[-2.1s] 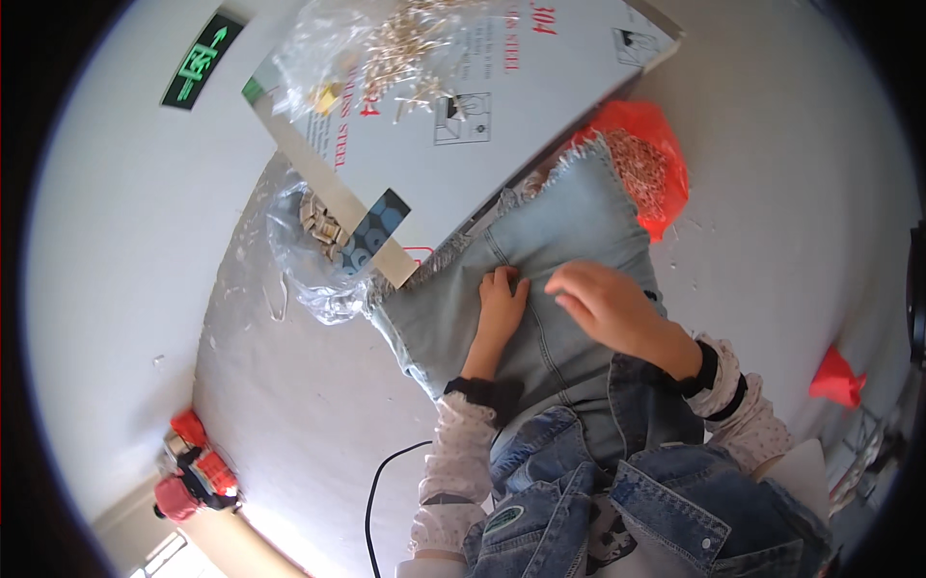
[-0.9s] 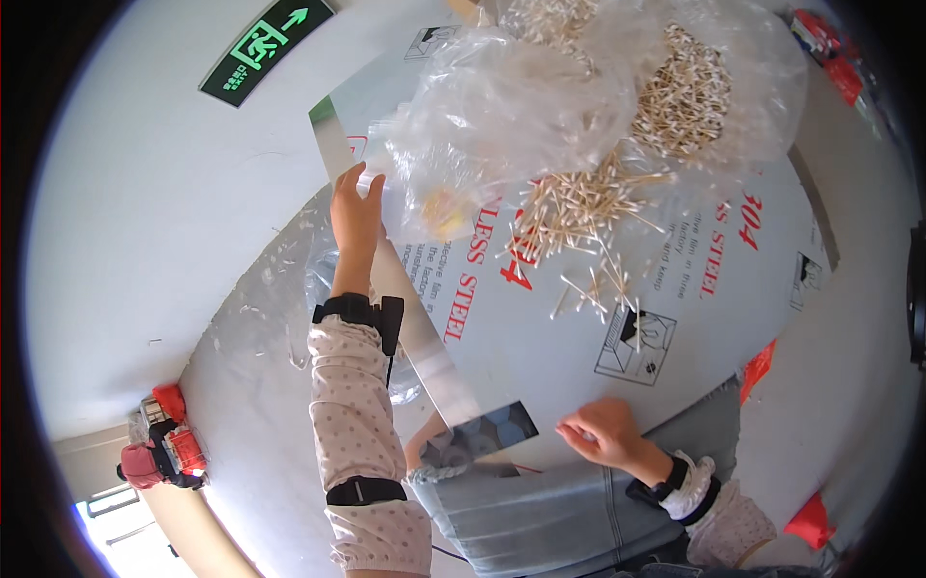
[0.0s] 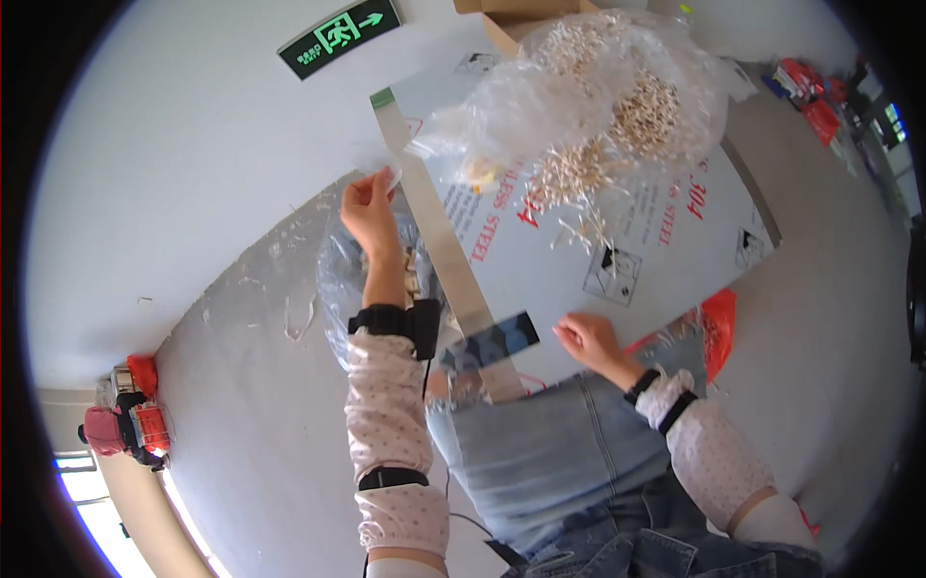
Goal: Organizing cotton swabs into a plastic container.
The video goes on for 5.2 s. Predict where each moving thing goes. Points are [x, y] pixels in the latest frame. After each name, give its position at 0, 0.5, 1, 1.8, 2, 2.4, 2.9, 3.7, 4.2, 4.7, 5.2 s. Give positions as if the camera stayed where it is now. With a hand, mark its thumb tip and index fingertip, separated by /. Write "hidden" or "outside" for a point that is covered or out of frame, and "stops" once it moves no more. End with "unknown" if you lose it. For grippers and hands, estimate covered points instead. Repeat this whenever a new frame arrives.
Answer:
small clear plastic bag: [388, 176] [473, 534] [463, 487] hidden hidden hidden hidden hidden hidden [486, 450] [535, 447]
left hand: [383, 174]/[382, 180] [464, 523]/[465, 524] [482, 485]/[458, 484] [421, 506]/[394, 511] [411, 488]/[391, 497] [374, 503]/[387, 492] [539, 515]/[530, 509] [567, 432]/[566, 421] [495, 442]/[482, 436] [506, 454]/[489, 454] [539, 455]/[527, 448]
right hand: [560, 331]/[567, 331] [687, 420]/[691, 411] [676, 434]/[681, 406] [642, 479]/[614, 494] [640, 471]/[642, 464] [627, 487]/[632, 483] [611, 485]/[623, 478] [601, 445]/[594, 435] [623, 405]/[626, 395] [631, 419]/[631, 419] [612, 437]/[605, 430]

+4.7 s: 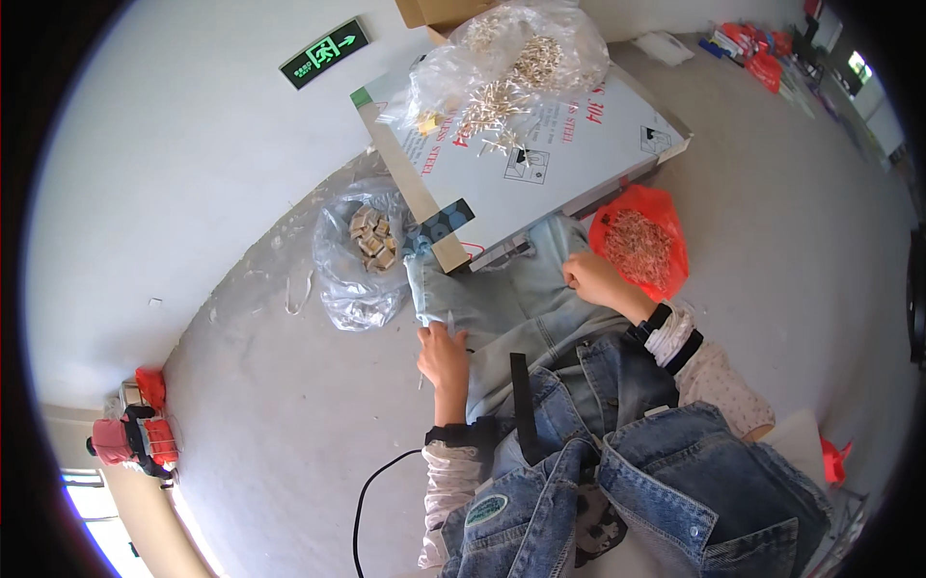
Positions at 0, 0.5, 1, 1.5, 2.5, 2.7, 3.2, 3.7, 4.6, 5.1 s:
small clear plastic bag: [446, 327] [490, 321] [484, 300] [519, 285] [512, 295] [498, 298] [502, 294] [483, 297] [410, 254] [423, 245]
left hand: [464, 330]/[449, 332] [494, 325]/[484, 324] [489, 293]/[486, 304] [520, 323]/[511, 312] [522, 315]/[522, 321] [526, 314]/[525, 323] [521, 307]/[517, 317] [506, 308]/[480, 258] [412, 265]/[407, 242] [427, 258]/[418, 216]
right hand: [574, 283]/[573, 282] [553, 289]/[544, 283] [505, 323]/[511, 316] [534, 286]/[538, 281] [529, 323]/[529, 307] [533, 315]/[529, 308] [534, 294]/[527, 287] [487, 308]/[483, 298] [516, 258]/[509, 231] [526, 260]/[517, 234]

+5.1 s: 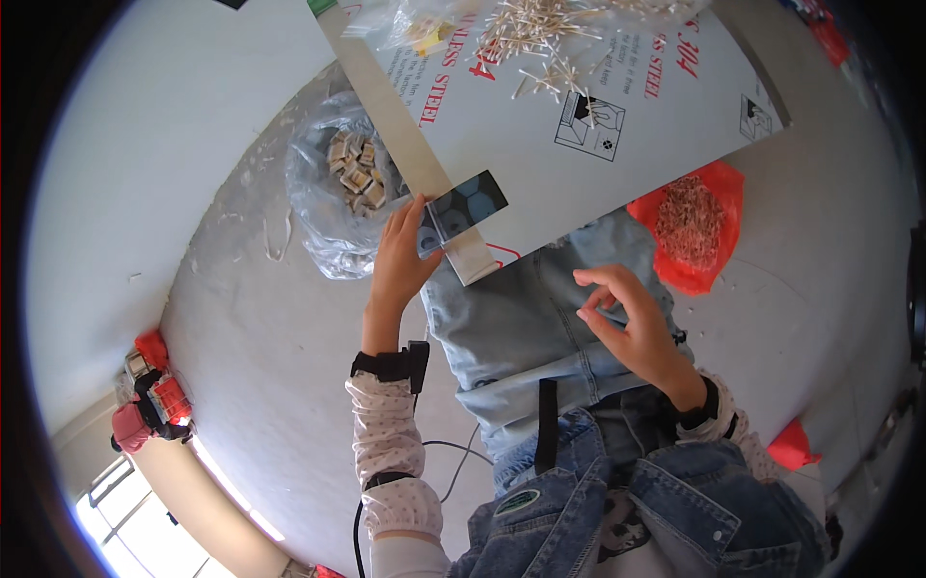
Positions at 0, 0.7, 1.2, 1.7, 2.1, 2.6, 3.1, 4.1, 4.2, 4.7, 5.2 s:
large bunch of cotton swabs: [557, 78] [557, 78] [558, 77] [528, 121] [535, 131] [531, 143] [535, 148] [529, 156] stops
small bunch of cotton swabs: hidden hidden hidden hidden hidden hidden hidden [580, 77] [582, 93] [599, 116] [619, 129]
left hand: [434, 247]/[418, 191] [471, 207]/[460, 166] [543, 84]/[528, 63] [521, 146]/[525, 126] [518, 155]/[526, 135] [514, 174]/[515, 150] [520, 170]/[519, 155] [502, 155]/[498, 142] [500, 139]/[493, 125] [483, 146]/[483, 141] [517, 167]/[519, 162]
right hand: [587, 314]/[582, 277] [605, 243]/[602, 207] [584, 80]/[566, 51] [556, 143]/[547, 120] [564, 167]/[557, 155] [561, 58]/[555, 54] [543, 94]/[545, 91] [565, 76]/[566, 79] [567, 90]/[568, 92] [593, 106]/[587, 102] [597, 133]/[599, 118]

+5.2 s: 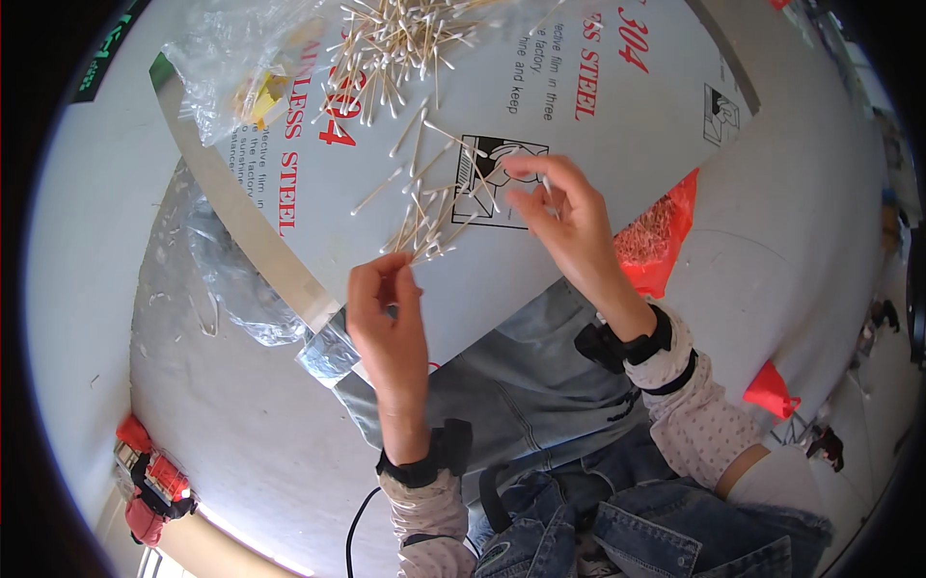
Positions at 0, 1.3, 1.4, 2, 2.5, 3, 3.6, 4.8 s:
small bunch of cotton swabs: [541, 185] [503, 164] [505, 163] [505, 179] [544, 265] [519, 304] [500, 302] [498, 311]
left hand: [409, 271]/[410, 261] [401, 191]/[398, 185] [401, 203]/[397, 195] [482, 301]/[463, 287] [510, 314]/[487, 312] [432, 282]/[419, 279] [404, 238]/[399, 231] [364, 263]/[356, 258]
right hand: [510, 198]/[510, 172] [512, 165]/[513, 146] [510, 161]/[511, 141] [523, 194]/[503, 170] [531, 247]/[504, 251] [494, 268]/[484, 292] [482, 267]/[464, 298] [468, 279]/[458, 312]

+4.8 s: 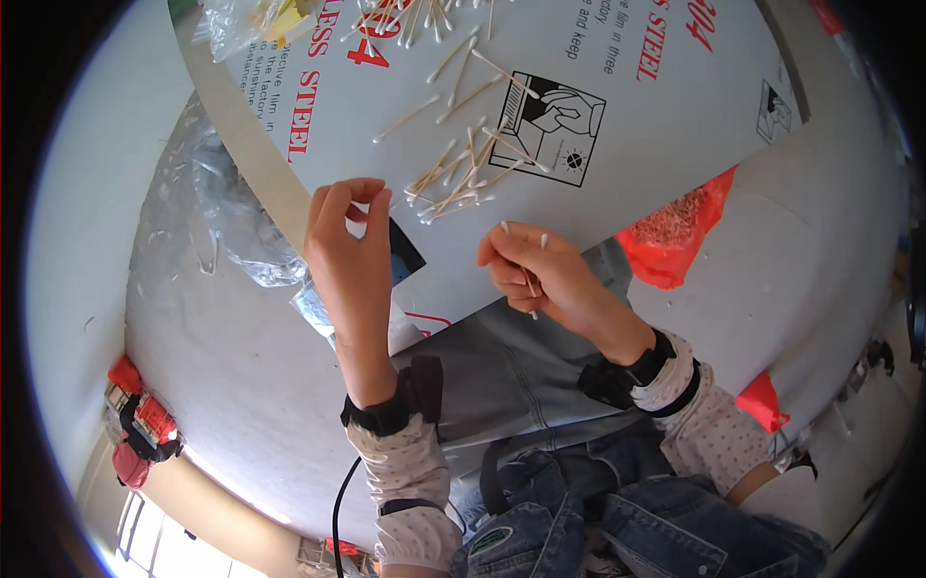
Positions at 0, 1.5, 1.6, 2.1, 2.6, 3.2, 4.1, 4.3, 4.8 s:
large bunch of cotton swabs: [453, 179] [453, 179] [453, 179] [453, 179] [453, 179] [453, 179] [453, 179] [453, 179] [449, 143]
small bunch of cotton swabs: [530, 269] [534, 269] [570, 273] hidden hidden hidden hidden hidden hidden
single cotton swab: hidden [389, 159] [389, 159] [381, 157] [575, 290] [572, 283] [534, 251] [532, 245] [639, 236]
single cotton swab: hidden hidden hidden hidden hidden hidden [431, 228] [496, 235] [629, 234]
left hand: [384, 197]/[375, 191] [503, 276]/[492, 265] [503, 277]/[494, 264] [371, 189]/[356, 187] [551, 334]/[535, 324] [439, 256]/[427, 247] [428, 235]/[418, 229] [490, 264]/[475, 257] [407, 165]/[366, 162]
right hand: [501, 229]/[483, 264] [506, 236]/[497, 266] [544, 224]/[539, 259] [700, 217]/[701, 206] [571, 284]/[555, 295] [568, 268]/[547, 285] [512, 260]/[494, 255] [509, 246]/[493, 247] [630, 232]/[606, 229]

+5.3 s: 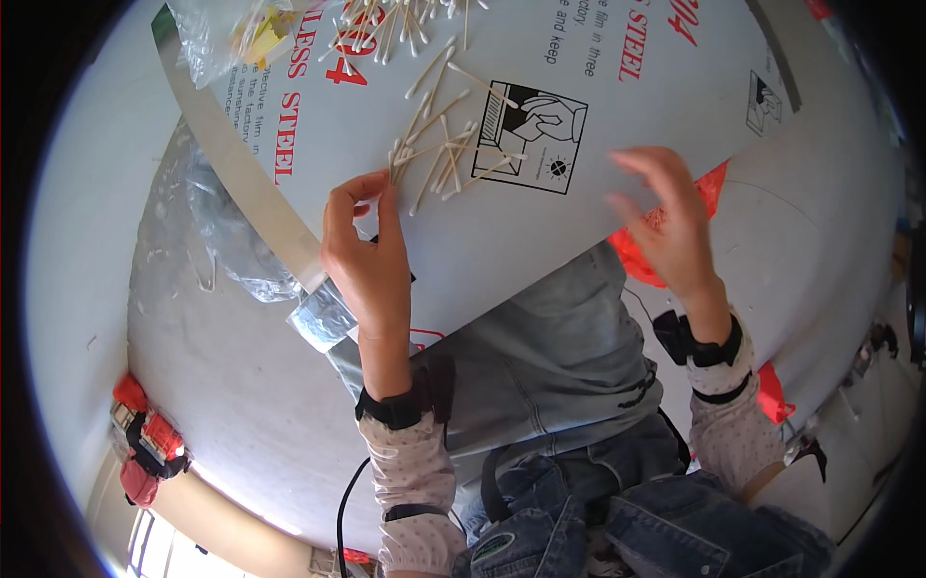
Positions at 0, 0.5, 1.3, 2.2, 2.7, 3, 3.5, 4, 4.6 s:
large bunch of cotton swabs: [433, 155] [423, 158] [419, 157] [462, 188] [443, 168] [448, 181] [437, 192] [415, 191] [413, 188]
left hand: [399, 192]/[378, 183] [404, 206]/[393, 190] [378, 172]/[379, 153] [552, 219]/[444, 171] [545, 183]/[431, 137] [542, 192]/[431, 153] [316, 287]/[302, 235] [340, 251]/[320, 196] [341, 236]/[332, 172]
right hand: [616, 199]/[620, 156] [475, 113]/[435, 110] [474, 142]/[455, 119] [542, 111]/[542, 110] [561, 139]/[545, 130] [552, 158]/[547, 131] [497, 206]/[506, 203] [491, 145]/[468, 108] [464, 134]/[438, 106]

